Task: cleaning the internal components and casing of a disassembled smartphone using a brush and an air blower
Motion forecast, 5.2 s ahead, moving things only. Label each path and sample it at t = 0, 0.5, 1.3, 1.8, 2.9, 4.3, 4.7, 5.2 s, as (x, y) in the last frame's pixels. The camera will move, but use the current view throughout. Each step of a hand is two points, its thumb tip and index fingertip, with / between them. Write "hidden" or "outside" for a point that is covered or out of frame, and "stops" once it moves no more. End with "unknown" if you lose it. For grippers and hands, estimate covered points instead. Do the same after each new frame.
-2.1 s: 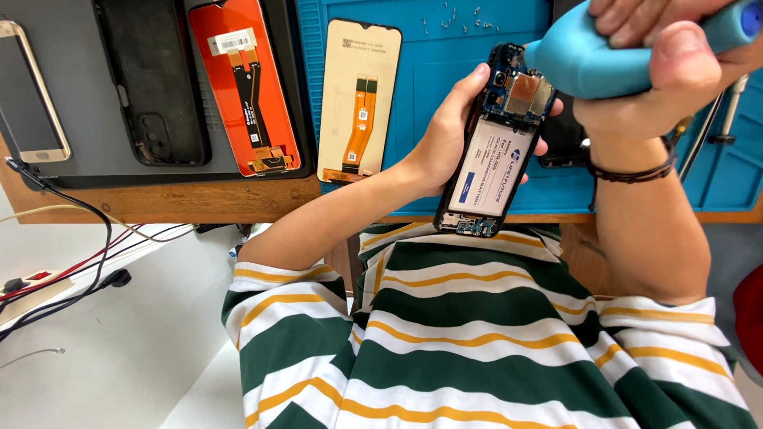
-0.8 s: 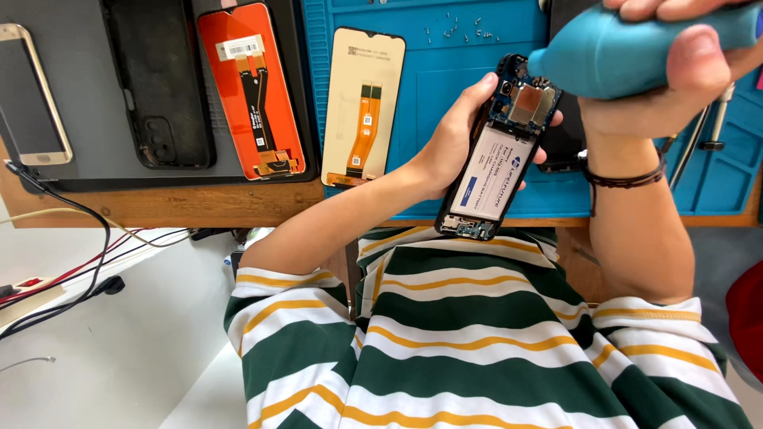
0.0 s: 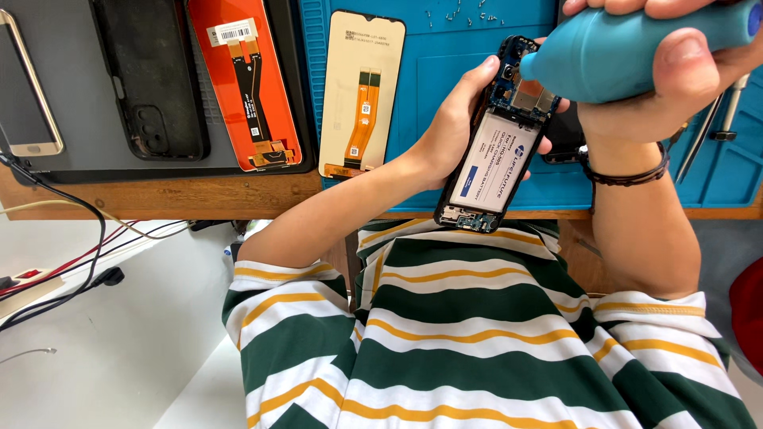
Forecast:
disassembled smartphone chassis: (498, 135) (498, 134) (497, 133) (496, 131) (505, 123) (513, 65) stops
blue rubber air blower: (620, 54) (611, 62) (604, 74) (598, 77) (673, 52) (625, 55) (618, 63) (615, 66)
left hand: (492, 59)/(558, 86) (492, 58)/(554, 78) (489, 58)/(548, 95) (489, 56)/(543, 87) (484, 48)/(563, 67) (555, 134)/(464, 32) (534, 107)/(521, 36) (530, 105)/(526, 32)
right hand: (675, 40)/(657, 13) (683, 51)/(652, 45) (671, 68)/(643, 56) (654, 69)/(633, 44) (742, 90)/(653, 88) (554, 41)/(595, 29) (545, 45)/(582, 38) (541, 49)/(580, 43)

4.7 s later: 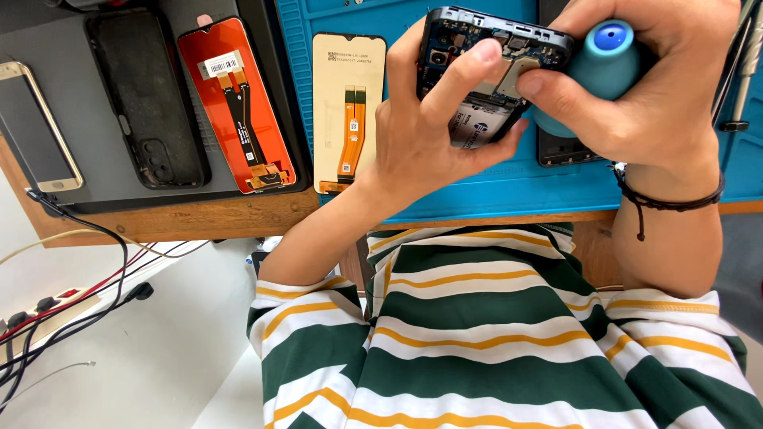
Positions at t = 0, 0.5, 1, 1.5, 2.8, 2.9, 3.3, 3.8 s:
disassembled smartphone chassis: (483, 81) (483, 81) (482, 82) (483, 82) (501, 86) (500, 86) (495, 91) (498, 101)
blue rubber air blower: (596, 72) (593, 75) (592, 76) (592, 80) (632, 55) (634, 53) (608, 65) (650, 64)
left hand: (519, 117)/(491, 54) (515, 115)/(494, 51) (515, 117)/(483, 59) (517, 122)/(489, 49) (486, 86)/(540, 86) (488, 86)/(539, 88) (470, 82)/(535, 91) (492, 133)/(531, 90)

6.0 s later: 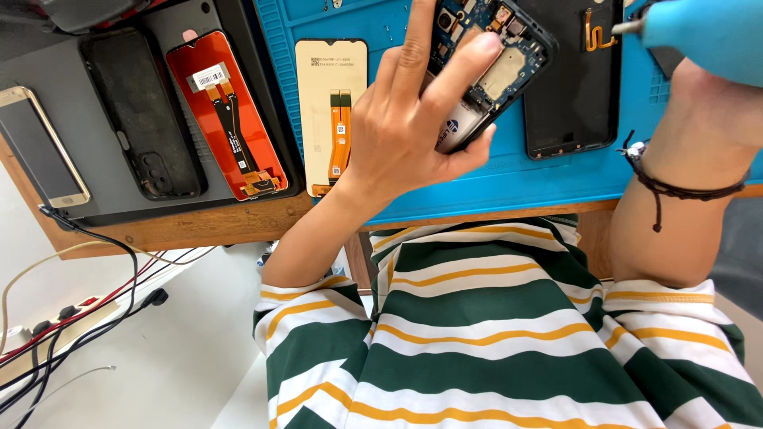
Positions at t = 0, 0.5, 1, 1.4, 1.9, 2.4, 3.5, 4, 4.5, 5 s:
disassembled smartphone chassis: (475, 77) (441, 61) (441, 65) (442, 69) (450, 64) (447, 66) (449, 56) (454, 110) (466, 114) (467, 116)
blue rubber air blower: (715, 33) (545, 52) (544, 57) (548, 61) (553, 56) (554, 56) (560, 50) (685, 27) (666, 44) hidden
left hand: (490, 106)/(489, 57) (477, 75)/(455, 27) (473, 82)/(456, 27) (463, 87)/(456, 27) (472, 92)/(411, 31) (469, 83)/(457, 62) (478, 77)/(467, 44) (423, 106)/(464, 35) (437, 104)/(490, 40) (440, 105)/(493, 45)
right hand: (748, 63)/(740, 67) (481, 41)/(510, 21) (477, 53)/(513, 36) (476, 59)/(514, 41) (485, 50)/(533, 41) (483, 49)/(522, 40) (491, 36)/(538, 32) outside/(639, 46) outside/(723, 28) unknown

